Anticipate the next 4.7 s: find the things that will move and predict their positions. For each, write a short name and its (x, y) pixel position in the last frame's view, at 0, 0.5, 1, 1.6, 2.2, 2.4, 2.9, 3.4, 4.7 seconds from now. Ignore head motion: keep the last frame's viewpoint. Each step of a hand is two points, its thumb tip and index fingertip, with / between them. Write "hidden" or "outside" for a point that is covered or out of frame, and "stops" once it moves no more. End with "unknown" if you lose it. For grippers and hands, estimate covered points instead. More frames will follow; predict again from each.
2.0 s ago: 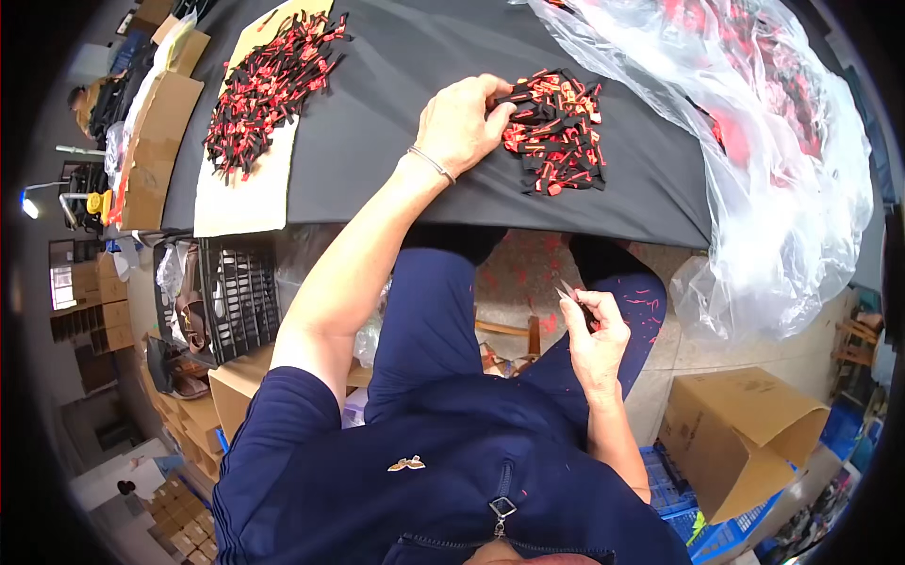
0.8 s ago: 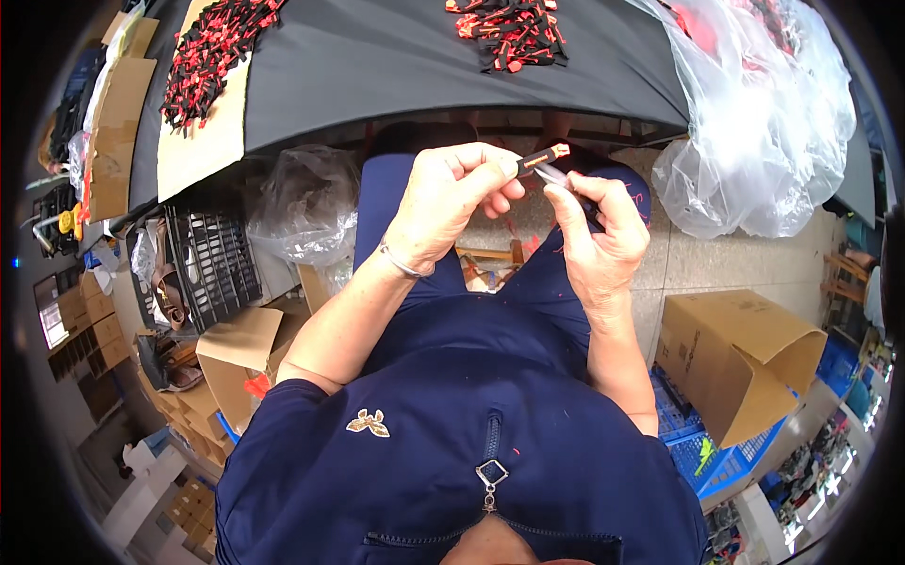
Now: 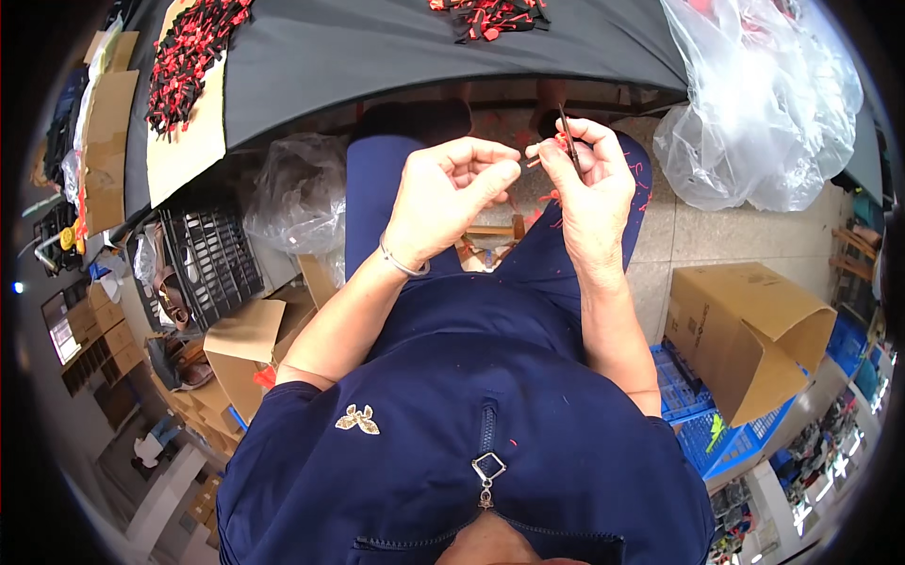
black thread snips: (570, 143) (553, 154) (558, 137) (556, 145) (565, 146) (574, 143) (577, 154) (587, 173) (586, 155)
black and red zipper pull: (543, 151) (519, 132) hidden hidden hidden hidden hidden hidden hidden
black and red zipper pull: hidden hidden hidden outside outside (457, 31) (531, 137) (538, 151) (552, 174)
left hand: (512, 170)/(513, 155) (493, 150)/(496, 150) (166, 74)/(181, 60) outside (407, 6)/outside (440, 41)/(446, 33) (516, 155)/(533, 140) (515, 162)/(534, 152) (539, 184)/(544, 154)
right hand: (545, 148)/(559, 126) (536, 161)/(551, 150) (546, 139)/(550, 133) (543, 147)/(549, 138) (550, 149)/(559, 138) (543, 142)/(566, 125) (551, 158)/(580, 137) (563, 173)/(582, 166) (564, 162)/(571, 148)

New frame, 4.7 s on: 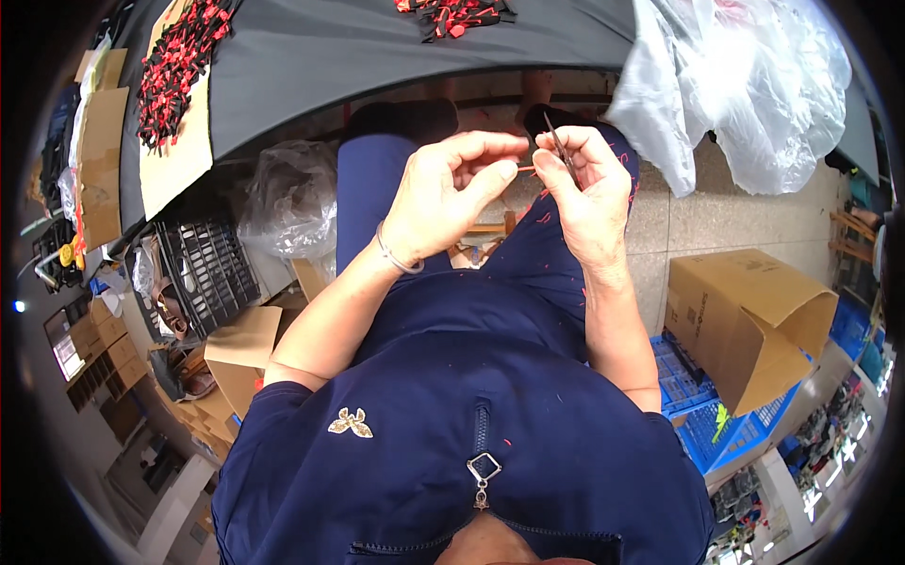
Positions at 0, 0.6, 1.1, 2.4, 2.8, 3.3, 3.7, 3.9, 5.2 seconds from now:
black thread snips: (560, 147) (568, 171) (565, 175) (566, 169) (584, 174) (580, 170) (554, 178) (561, 182) (540, 139)
black and red zipper pull: (526, 168) (516, 156) (517, 156) (530, 176) (541, 174) (519, 148) (525, 159) (526, 162) (406, 115)
left hand: (512, 179)/(517, 149) (506, 165)/(512, 160) (508, 165)/(515, 160) (524, 188)/(524, 173) (518, 176)/(527, 181) (498, 165)/(509, 163) (509, 171)/(518, 163) (510, 176)/(518, 168) (387, 130)/(400, 119)
right hand: (538, 156)/(544, 141) (550, 174)/(574, 159) (542, 176)/(566, 164) (536, 171)/(536, 178) (561, 173)/(556, 174) (547, 173)/(572, 147) (540, 179)/(560, 166) (540, 183)/(556, 174) (519, 140)/(528, 130)

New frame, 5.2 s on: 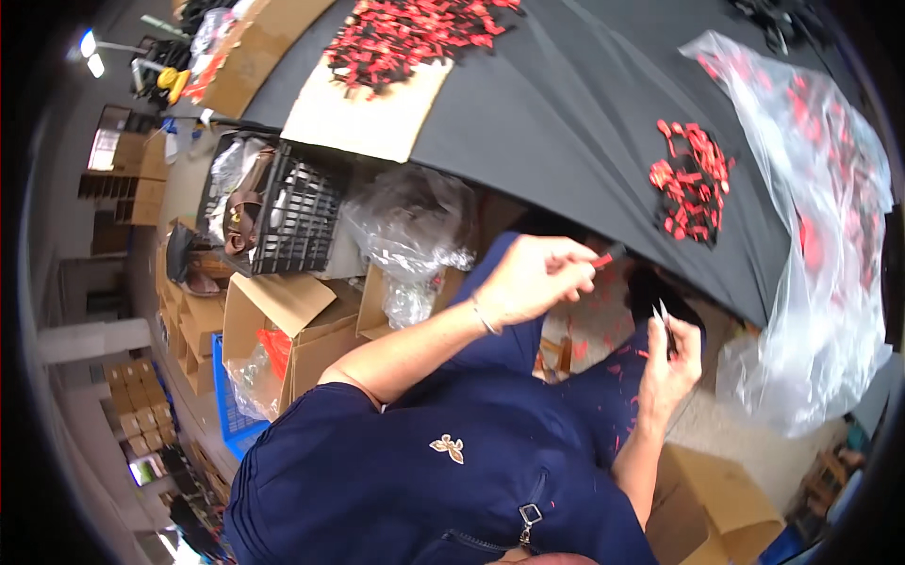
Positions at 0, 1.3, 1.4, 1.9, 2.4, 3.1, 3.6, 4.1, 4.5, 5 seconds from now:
black thread snips: (667, 331) (677, 332) (680, 331) (690, 334) (668, 386) (670, 401) (675, 383) (668, 404) (664, 399) (668, 393)
black and red zipper pull: hidden hidden (660, 130) (668, 239) (655, 360) (640, 377) (636, 375) (646, 367) stops
left hand: (585, 263)/(592, 255) (650, 143)/(652, 131) (651, 135)/(653, 124) (663, 241)/(665, 237) (649, 364)/(650, 357) (630, 380)/(633, 376) (630, 381)/(640, 370) (635, 369)/(639, 365) stops
right hand: (653, 322)/(663, 319) (667, 325)/(676, 322) (670, 325)/(679, 321) (675, 329)/(692, 324) (655, 378)/(676, 380) (654, 394)/(666, 393) (655, 380)/(667, 369) (653, 393)/(675, 395) (652, 390)/(672, 393) (655, 385)/(664, 383)

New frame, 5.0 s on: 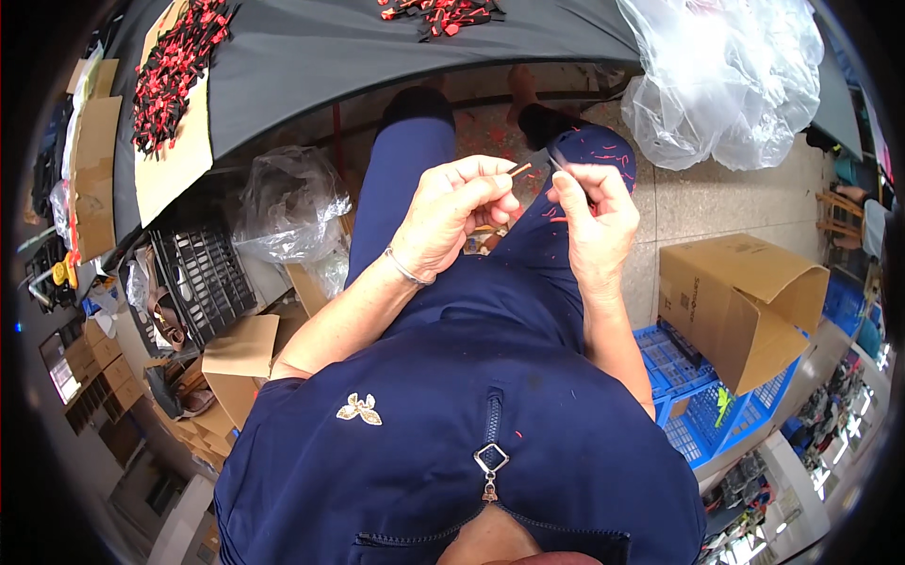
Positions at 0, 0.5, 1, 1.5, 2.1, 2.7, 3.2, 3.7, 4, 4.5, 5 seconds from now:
black thread snips: (571, 181) (561, 170) (577, 183) (549, 185) (554, 183) (539, 179) (529, 176) (534, 166) (519, 155) (528, 138) (537, 145)
black and red zipper pull: (519, 169) (513, 188) (507, 165) (511, 170) (507, 169) (496, 173) (486, 169) (487, 163) (448, 140) hidden hidden
left hand: (504, 179)/(516, 173) (516, 196)/(516, 182) (489, 169)/(502, 174) (494, 173)/(506, 174) (491, 172)/(505, 175) (482, 174)/(497, 171) (472, 178)/(486, 166) (470, 173)/(484, 161) (422, 148)/(438, 142) (154, 50)/(142, 43) outside
right hand: (548, 181)/(560, 174) (536, 173)/(533, 186) (552, 176)/(562, 164) (530, 186)/(548, 178) (534, 186)/(551, 176) (523, 182)/(539, 176) (514, 179)/(532, 170) (515, 171)/(525, 171) (510, 160)/(516, 157) (516, 142)/(521, 135) (522, 148)/(529, 139)

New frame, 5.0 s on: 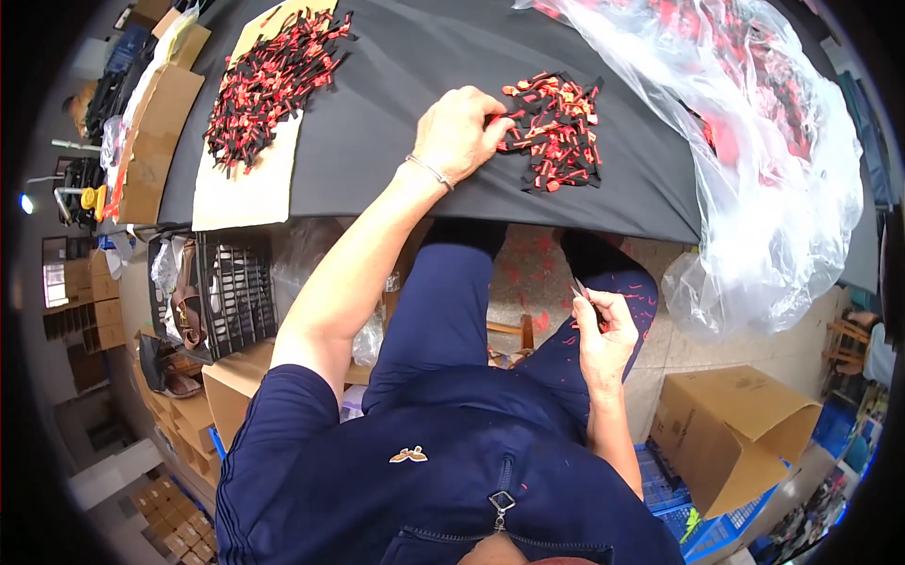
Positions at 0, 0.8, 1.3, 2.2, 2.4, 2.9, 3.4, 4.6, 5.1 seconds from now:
black thread snips: (590, 302) (595, 299) (597, 337) (593, 333) (596, 332) (597, 346) (591, 330) (598, 290) (596, 310)
black and red zipper pull: (506, 116) (549, 263) (561, 314) (567, 328) (560, 333) (552, 308) (556, 317) hidden hidden
black and red zipper pull: hidden (486, 126) (486, 126) (486, 126) (486, 126) (486, 126) (486, 126) (468, 132) (555, 298)
left hand: (506, 119)/(501, 104) (535, 276)/(543, 265) (549, 323)/(556, 313) (558, 345)/(559, 322) (556, 341)/(558, 329) (539, 319)/(548, 312) (543, 327)/(554, 316) (465, 139)/(463, 133) (547, 300)/(552, 287)
right hand: (577, 302)/(584, 295) (571, 297)/(600, 283) (576, 332)/(605, 325) (568, 332)/(569, 336) (573, 328)/(571, 335) (569, 346)/(588, 334) (575, 327)/(590, 324) (585, 289)/(594, 280) (573, 310)/(600, 299)

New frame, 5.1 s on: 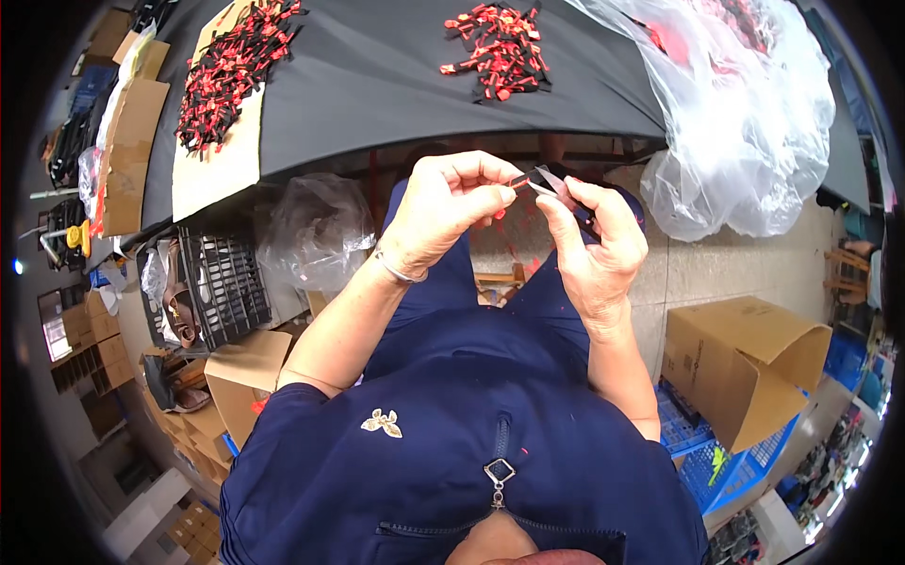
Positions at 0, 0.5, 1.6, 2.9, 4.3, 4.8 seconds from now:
black thread snips: (567, 198) (579, 231) (573, 231) (575, 236) (591, 211) (590, 245)
black and red zipper pull: (518, 182) (541, 217) (538, 220) (550, 231) (562, 231) (560, 219)
left hand: (513, 191)/(517, 181) (532, 223)/(537, 215) (545, 243)/(548, 228) (536, 233)/(539, 232) (542, 241)/(550, 237) (539, 226)/(546, 226)
right hand: (543, 203)/(569, 184) (561, 229)/(583, 221) (557, 236)/(571, 225) (562, 240)/(576, 233) (567, 224)/(568, 222) (574, 246)/(594, 235)

